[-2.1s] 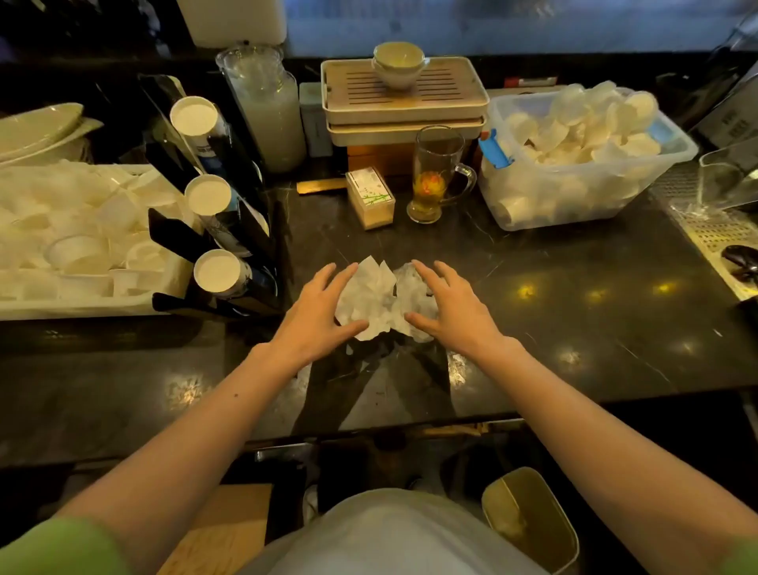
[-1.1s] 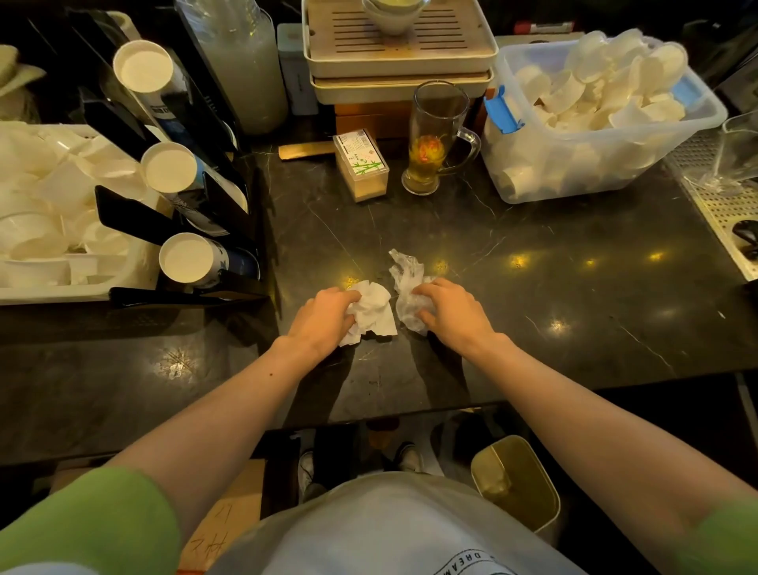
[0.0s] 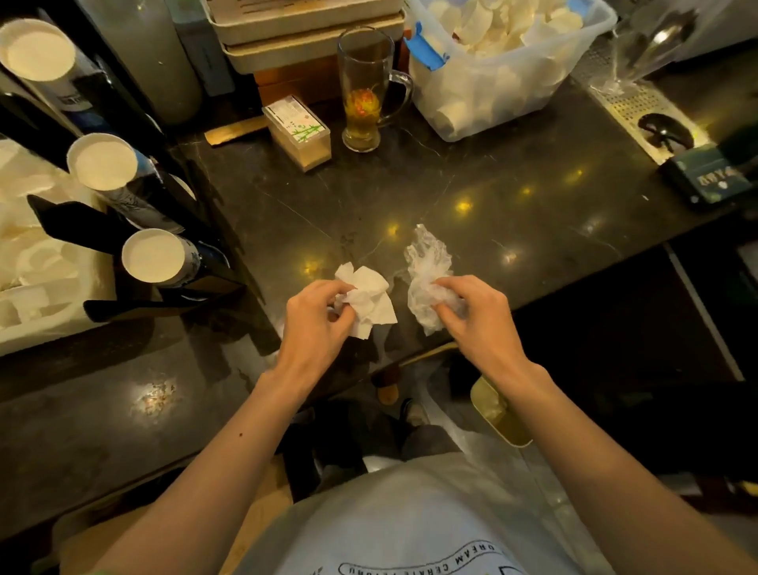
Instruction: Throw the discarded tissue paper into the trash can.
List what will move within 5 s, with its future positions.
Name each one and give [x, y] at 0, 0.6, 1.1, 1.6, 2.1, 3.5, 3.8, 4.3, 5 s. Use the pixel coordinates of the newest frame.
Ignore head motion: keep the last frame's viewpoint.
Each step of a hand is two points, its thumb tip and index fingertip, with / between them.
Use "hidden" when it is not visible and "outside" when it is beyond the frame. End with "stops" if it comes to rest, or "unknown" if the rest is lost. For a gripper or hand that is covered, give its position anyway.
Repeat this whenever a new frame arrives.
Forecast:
crumpled white tissue: [366, 299] [437, 345] [540, 407] [549, 412] [526, 391] [489, 401] stops
crumpled translucent plastic wrap: [429, 279] [510, 357] [597, 415] [611, 436] [589, 422] [510, 410] [502, 411] [495, 413] [495, 413]
left hand: [355, 303]/[356, 290] [439, 358]/[440, 344] [560, 419]/[559, 393] [569, 418]/[565, 392] [543, 386]/[542, 369] [499, 393]/[501, 385] [493, 384]/[491, 380] [498, 395]/[498, 385] [553, 403]/[546, 395]
right hand: [437, 306]/[435, 286] [516, 388]/[521, 365] [617, 448]/[619, 426] [630, 465]/[633, 448] [602, 435]/[606, 423] [517, 410]/[522, 405] [510, 412]/[516, 406] [511, 410]/[518, 404] [577, 421]/[579, 415]

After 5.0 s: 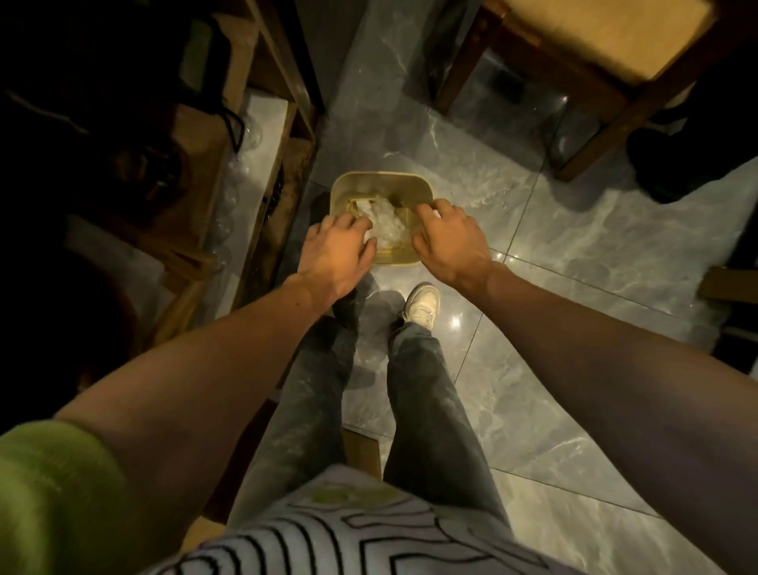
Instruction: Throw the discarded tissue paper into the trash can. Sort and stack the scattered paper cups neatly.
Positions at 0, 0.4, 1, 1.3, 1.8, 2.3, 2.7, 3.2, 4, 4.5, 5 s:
left hand: [373, 238]/[366, 227] [438, 259]/[427, 230] outside outside outside unknown
right hand: [419, 231]/[423, 212] [509, 264]/[518, 225] outside outside outside unknown

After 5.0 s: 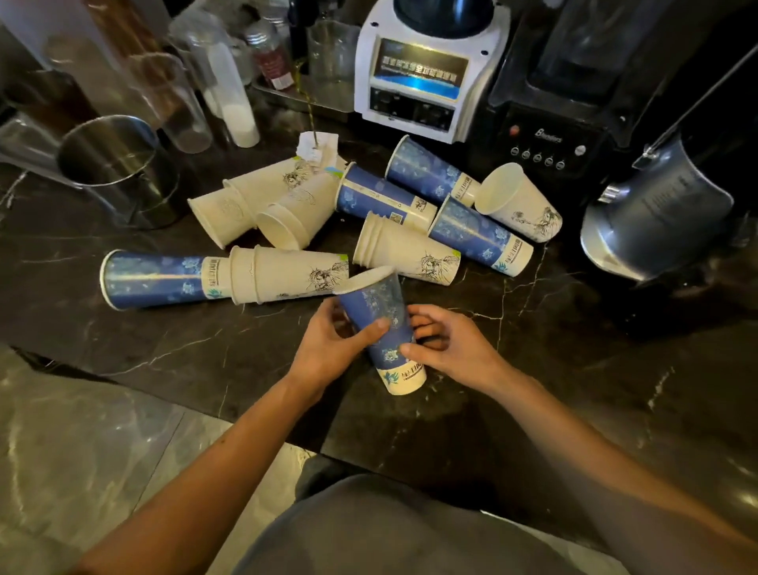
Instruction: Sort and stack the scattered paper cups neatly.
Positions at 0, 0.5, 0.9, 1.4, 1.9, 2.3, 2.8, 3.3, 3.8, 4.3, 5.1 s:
blue paper cup: [383, 331] [394, 299] [408, 296] [408, 296] [407, 301] [401, 311] [374, 303] [368, 287] [373, 289] [374, 296] [373, 286]
blue paper cup: [478, 236] [475, 234] [472, 234] [503, 260] [458, 195] [415, 264] [385, 275] [382, 268] [385, 267] [379, 276] hidden
blue paper cup: [383, 199] [383, 199] [383, 199] [383, 199] [383, 199] [383, 199] [383, 199] [374, 195] [416, 167] [400, 195] [380, 257]
left hand: [387, 324]/[359, 296] [399, 327]/[375, 263] [419, 320]/[391, 264] [415, 325]/[390, 255] [415, 314]/[392, 243] [411, 317]/[380, 230] [381, 311]/[365, 240] [380, 304]/[340, 222] [384, 299]/[351, 234] [383, 299]/[354, 234] [384, 301]/[351, 226]
right hand: [402, 352]/[402, 313] [469, 268]/[478, 236] [476, 255]/[490, 214] [501, 275]/[533, 235] [442, 246]/[477, 191] [417, 309]/[442, 253] [444, 217]/[456, 185] [372, 208]/[383, 179] [417, 184]/[439, 139] [403, 245]/[429, 179] [435, 191]/[454, 152]

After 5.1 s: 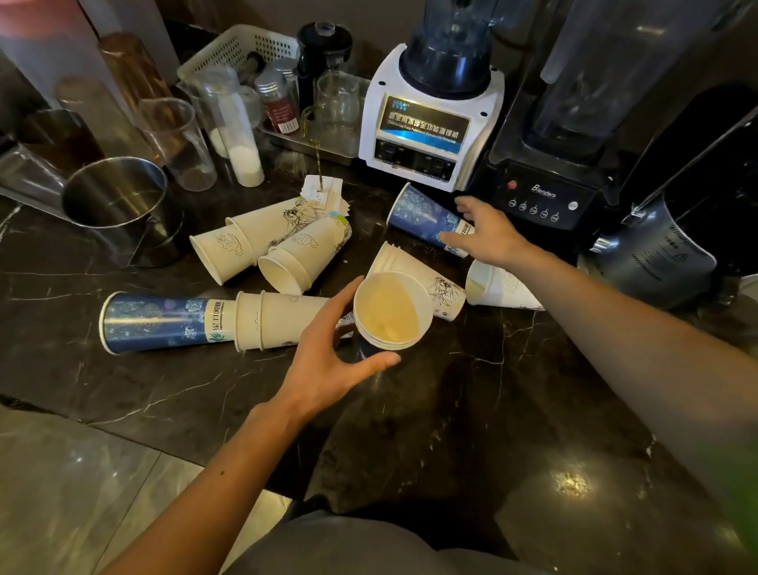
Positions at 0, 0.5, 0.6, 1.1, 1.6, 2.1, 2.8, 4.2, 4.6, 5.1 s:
blue paper cup: [384, 338] [387, 335] [387, 335] [385, 334] [384, 348] [384, 346] [384, 347] [99, 395] [112, 376] [121, 382]
blue paper cup: [392, 311] [392, 305] [392, 305] [390, 313] [386, 339] hidden hidden hidden hidden hidden
blue paper cup: [428, 221] [413, 210] [413, 210] hidden hidden [349, 474] [383, 515] outside outside outside
blue paper cup: [165, 322] [165, 322] [165, 322] [165, 322] [165, 322] [165, 322] [165, 322] [139, 302] [93, 197] [60, 306]
left hand: [395, 355]/[362, 277] [391, 344]/[365, 276] [393, 345]/[366, 277] [390, 345]/[359, 275] [388, 337]/[360, 272] [385, 334]/[367, 275] [384, 339]/[361, 282] [96, 398]/[16, 336] [115, 374]/[38, 316] [119, 370]/[51, 313]
right hand: [440, 241]/[457, 203] [428, 238]/[438, 201] [428, 236]/[440, 195] [459, 236]/[493, 178] [408, 326]/[433, 264] [415, 305]/[416, 268] [411, 312]/[420, 272] [150, 352]/[149, 292] [80, 227]/[126, 148] [84, 368]/[84, 259]

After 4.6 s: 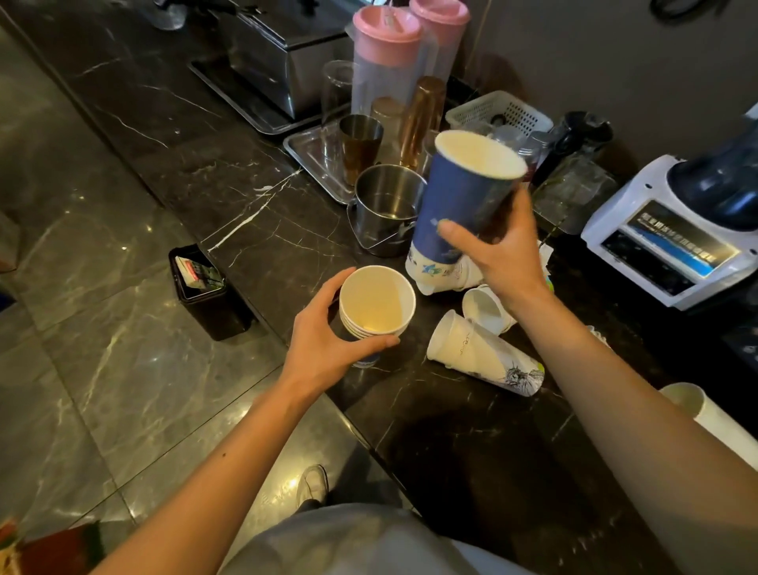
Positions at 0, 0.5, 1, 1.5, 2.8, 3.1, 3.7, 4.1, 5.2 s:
blue paper cup: [371, 336] [373, 343] [376, 339] [373, 328] [366, 294] stops
blue paper cup: [377, 301] [364, 311] hidden hidden hidden hidden hidden hidden hidden
blue paper cup: [459, 207] [408, 275] [385, 299] [384, 285] [372, 253] stops
stack of white printed paper cups: [484, 354] [484, 354] [484, 354] [484, 354] [484, 354] [491, 354] [465, 349] [472, 327] [467, 334]
stack of white printed paper cups: [490, 307] [490, 307] [490, 307] [490, 307] [490, 307] [490, 307] [490, 307] [511, 307] [572, 268]
left hand: [396, 339]/[360, 270] [400, 338]/[367, 272] [393, 339]/[365, 271] [383, 320]/[362, 258] [469, 351]/[435, 325] [463, 349]/[439, 336] [470, 343]/[449, 327] [486, 356]/[462, 301] [478, 361]/[463, 294]
right hand: [441, 226]/[486, 180] [393, 327]/[423, 247] [394, 307]/[403, 264] [392, 319]/[405, 268] [523, 371]/[532, 337] [511, 379]/[518, 345] [484, 387]/[488, 357] [512, 334]/[523, 282] [610, 277]/[631, 247]

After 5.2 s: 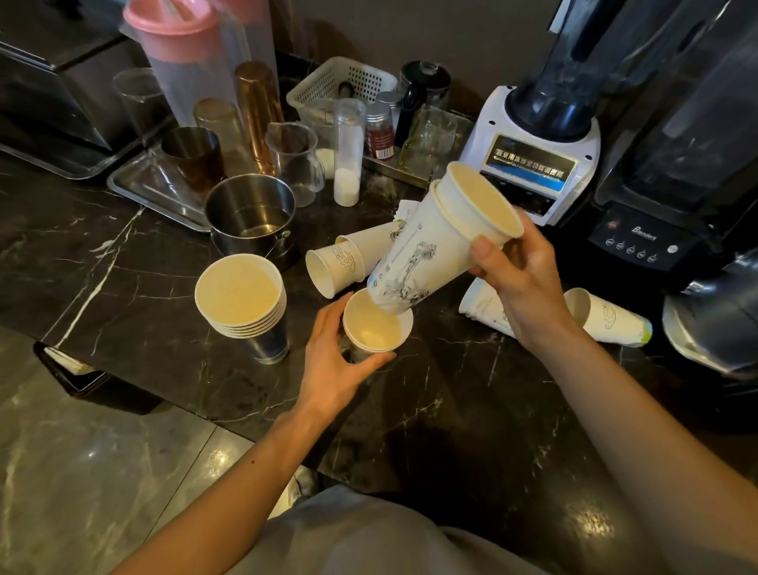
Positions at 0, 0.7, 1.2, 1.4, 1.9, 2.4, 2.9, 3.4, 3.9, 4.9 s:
stack of white printed paper cups: [374, 332] [374, 338] [364, 334] [356, 331] [358, 331] [359, 336] [358, 350] [361, 349] [381, 344] [442, 344]
stack of white printed paper cups: [441, 237] [380, 313] [371, 315] [364, 315] [369, 316] [363, 313] [361, 331] hidden hidden hidden
stack of white printed paper cups: [353, 257] [353, 257] [353, 257] [353, 257] [355, 258] [429, 212] [394, 265] [369, 306] [386, 304] [444, 309]
left hand: [393, 354]/[357, 293] [394, 351]/[356, 292] [385, 352]/[346, 294] [380, 350]/[340, 291] [383, 352]/[335, 291] [375, 350]/[318, 285] [377, 349]/[323, 285] [377, 348]/[326, 284] [389, 344]/[356, 283] [440, 348]/[423, 284]
right hand: [467, 246]/[480, 204] [381, 335]/[396, 271] [400, 261]/[405, 227] [371, 266]/[373, 220] [357, 277]/[341, 232] [435, 217]/[463, 184] [398, 292]/[427, 236] [374, 319]/[392, 249] [386, 319]/[396, 264] [492, 307]/[520, 268]

